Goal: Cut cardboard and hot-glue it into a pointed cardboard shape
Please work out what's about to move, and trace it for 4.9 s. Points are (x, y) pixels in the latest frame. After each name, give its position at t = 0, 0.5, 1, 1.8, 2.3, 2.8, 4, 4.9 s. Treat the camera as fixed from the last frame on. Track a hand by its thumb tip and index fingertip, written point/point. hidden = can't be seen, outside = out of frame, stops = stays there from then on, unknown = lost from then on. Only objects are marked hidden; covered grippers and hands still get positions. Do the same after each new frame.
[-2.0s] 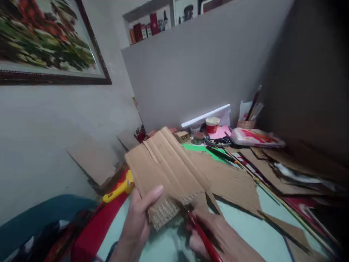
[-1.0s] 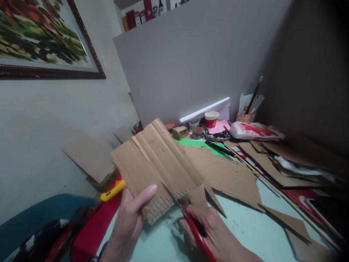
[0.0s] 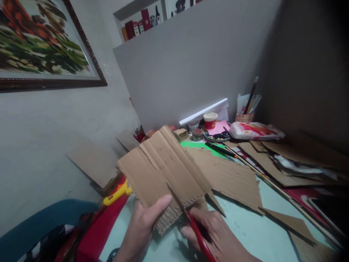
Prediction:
red-handled scissors: (189, 216) (188, 218) (193, 222) (187, 216) (188, 222) hidden (192, 221) (195, 220)
rectangular cardboard piece: (166, 172) (166, 174) (174, 181) (172, 184) (171, 186) (175, 188) (179, 187) (181, 185)
left hand: (169, 191)/(161, 173) (155, 179)/(147, 168) (165, 186)/(152, 169) (159, 186)/(151, 175) (158, 188)/(149, 174) (163, 194)/(151, 176) (170, 193)/(160, 174) (172, 192)/(165, 173)
right hand: (181, 228)/(195, 236) (175, 221)/(198, 234) (181, 228)/(200, 241) (181, 234)/(197, 233) (181, 241)/(186, 213) unknown

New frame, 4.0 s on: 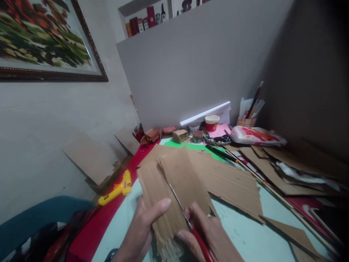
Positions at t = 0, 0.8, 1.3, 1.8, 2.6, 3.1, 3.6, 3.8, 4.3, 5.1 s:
red-handled scissors: (191, 228) (194, 226) (188, 228) (207, 208) (230, 188) (236, 191) (240, 194) (246, 181) (248, 177) (228, 190)
rectangular cardboard piece: (179, 191) (180, 189) (174, 184) (176, 184) (212, 206) (210, 178) (209, 160) (214, 182) (198, 180) (181, 174)
cardboard strip with a ragged end: (159, 202) (162, 201) (153, 200) (155, 196) (160, 180) (190, 155) (337, 189) stops
left hand: (170, 197)/(159, 176) (171, 196)/(164, 175) (164, 190)/(154, 176) (162, 188)/(154, 176) (193, 193)/(173, 169) (220, 153)/(211, 144) (348, 159)/outside (206, 163)/(200, 160) (182, 183)/(176, 173) (182, 174)/(178, 171)
right hand: (180, 227)/(187, 227) (177, 224)/(186, 227) (177, 234)/(179, 234) (193, 211)/(198, 221) (214, 189)/(207, 185) unknown

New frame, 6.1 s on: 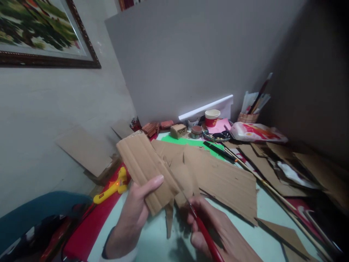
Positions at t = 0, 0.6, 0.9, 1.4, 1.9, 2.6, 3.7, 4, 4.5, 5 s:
red-handled scissors: (195, 216) (196, 214) (196, 215) (196, 216) (203, 219) (207, 220) (202, 218) (204, 220) (200, 214) (198, 209)
rectangular cardboard piece: (146, 171) (152, 173) (153, 173) (153, 174) (161, 181) (166, 185) (167, 193) (168, 194) (167, 192) (164, 190)
left hand: (163, 176)/(156, 163) (169, 180)/(162, 164) (169, 180)/(160, 164) (172, 182)/(162, 165) (179, 187)/(164, 168) (188, 195)/(176, 172) (178, 184)/(165, 170) (182, 185)/(169, 169) (177, 182)/(167, 169) (170, 178)/(166, 170)
right hand: (189, 228)/(190, 220) (188, 224)/(197, 228) (191, 220)/(193, 229) (189, 218)/(194, 231) (192, 216)/(202, 235) (190, 216)/(202, 225) (189, 214)/(189, 207) (187, 216)/(189, 196) (184, 224)/(193, 202) (187, 214)/(202, 232)

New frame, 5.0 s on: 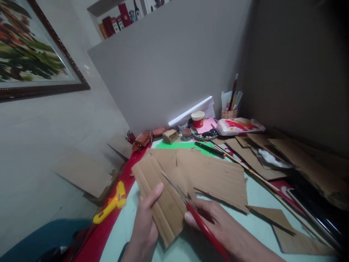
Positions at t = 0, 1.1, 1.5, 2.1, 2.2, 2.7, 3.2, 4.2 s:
red-handled scissors: (190, 207) (197, 209) (196, 208) (194, 214) (194, 213) (197, 212) (198, 211) (202, 207)
rectangular cardboard piece: (160, 196) (170, 205) (170, 205) (169, 215) (170, 215) (175, 217) (177, 217) (184, 223)
left hand: (163, 183)/(160, 177) (178, 191)/(164, 178) (164, 183)/(163, 178) (167, 185)/(157, 173) (166, 184)/(157, 175) (171, 185)/(159, 174) (176, 187)/(162, 175) (183, 192)/(167, 177)
right hand: (178, 214)/(196, 228) (183, 210)/(187, 226) (181, 212)/(201, 231) (180, 214)/(198, 233) (180, 214)/(198, 236) (182, 209)/(200, 232) (183, 207)/(202, 231) (181, 204)/(204, 225)

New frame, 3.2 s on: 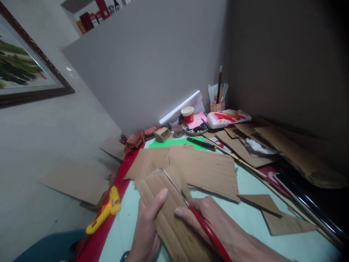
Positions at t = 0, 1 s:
rectangular cardboard piece: (171, 216) (177, 222)
left hand: (167, 187)/(154, 175) (174, 191)/(160, 176)

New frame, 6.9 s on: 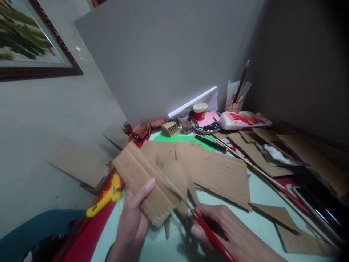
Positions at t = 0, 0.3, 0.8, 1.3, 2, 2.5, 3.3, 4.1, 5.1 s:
red-handled scissors: (197, 215) (199, 215) (199, 217) (196, 216) (197, 216) (195, 220) (197, 217) (200, 222) (197, 225)
rectangular cardboard piece: (148, 183) (148, 183) (152, 184) (152, 185) (158, 187) (156, 192) (163, 200) (166, 207) (164, 216)
left hand: (154, 180)/(144, 167) (154, 179)/(144, 167) (160, 181)/(151, 168) (162, 181)/(152, 169) (169, 185)/(157, 169) (161, 179)/(153, 168) (172, 184)/(161, 171) (177, 190)/(161, 173) (167, 186)/(157, 176)

